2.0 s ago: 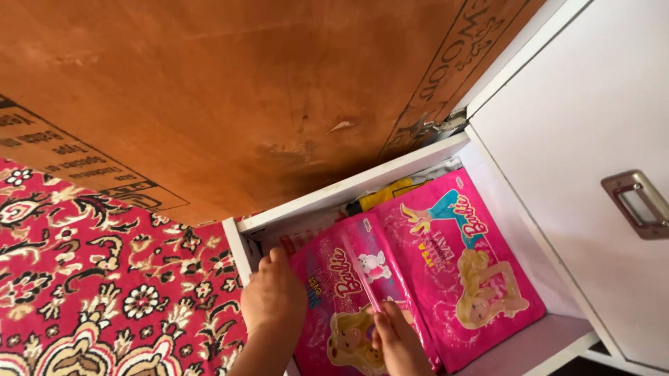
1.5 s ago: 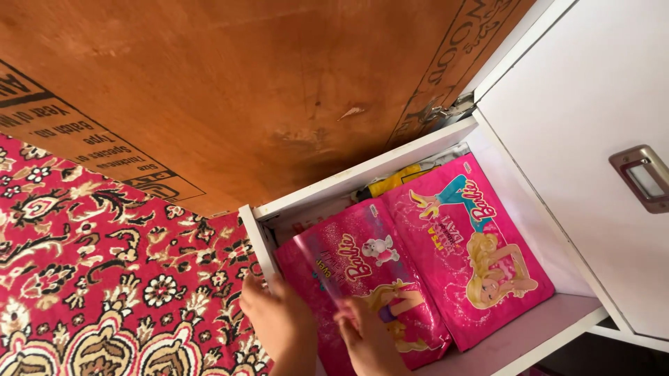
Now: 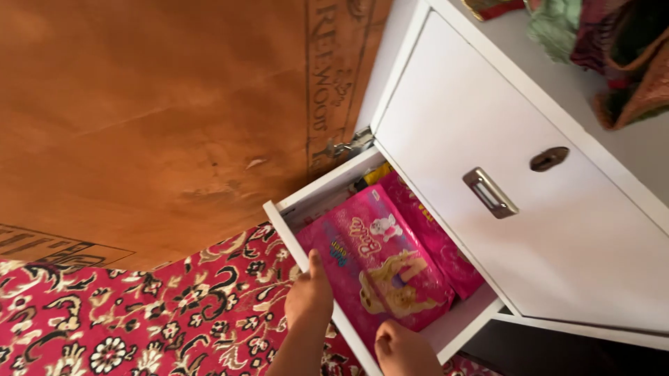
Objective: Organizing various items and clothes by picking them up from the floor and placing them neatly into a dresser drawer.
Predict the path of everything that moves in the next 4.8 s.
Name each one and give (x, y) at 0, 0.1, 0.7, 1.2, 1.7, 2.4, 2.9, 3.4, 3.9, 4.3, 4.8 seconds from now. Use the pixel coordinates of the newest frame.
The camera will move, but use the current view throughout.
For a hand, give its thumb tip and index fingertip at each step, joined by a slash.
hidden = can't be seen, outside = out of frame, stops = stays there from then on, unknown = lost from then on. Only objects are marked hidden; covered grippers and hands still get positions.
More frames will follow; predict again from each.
white drawer: (382, 266) (390, 257) (431, 226) (456, 206) outside outside outside outside hidden hidden hidden
left hand: (312, 253)/(317, 279) (328, 244)/(331, 269) (425, 233)/(423, 240) (449, 230)/(449, 241) (469, 196)/(462, 208) unknown
right hand: (383, 339)/(383, 338) (381, 339)/(382, 340) (442, 285)/(444, 281) (492, 266)/(492, 257) (598, 236)/(547, 229) unknown

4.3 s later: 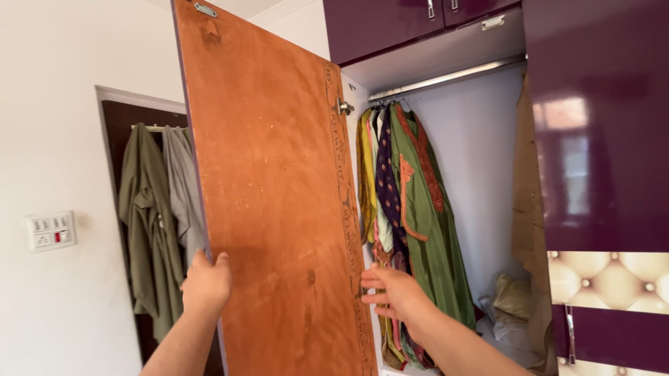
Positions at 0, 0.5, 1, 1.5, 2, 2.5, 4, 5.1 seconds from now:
purple wardrobe door with plywood backing: (277, 214) (262, 208) (270, 209) (334, 194) (442, 186) (488, 174) (539, 152) (557, 191)
left hand: (224, 256)/(193, 251) (199, 258)/(176, 262) (220, 263)/(206, 264) (352, 266)/(337, 255) (532, 265)/(515, 217) (621, 260)/(611, 216) outside outside
right hand: (376, 266)/(364, 277) (386, 263)/(376, 276) (394, 268)/(387, 280) (430, 260)/(421, 268) (545, 248)/(531, 249) (612, 245)/(613, 240) outside outside

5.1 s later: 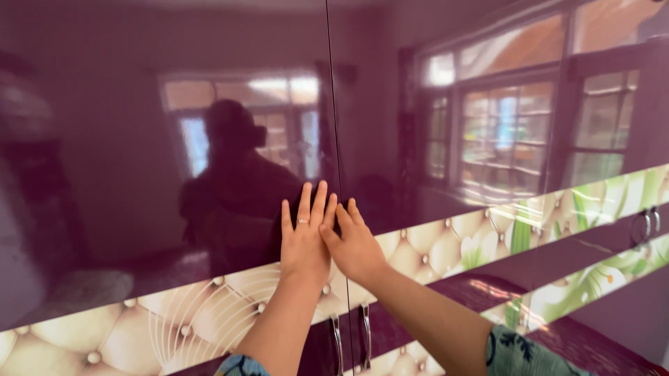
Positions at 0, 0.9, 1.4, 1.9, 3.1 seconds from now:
left hand: (323, 240)/(332, 193) (397, 320)/(375, 270) outside outside unknown
right hand: (324, 225)/(341, 201) (410, 313)/(419, 298) outside outside unknown

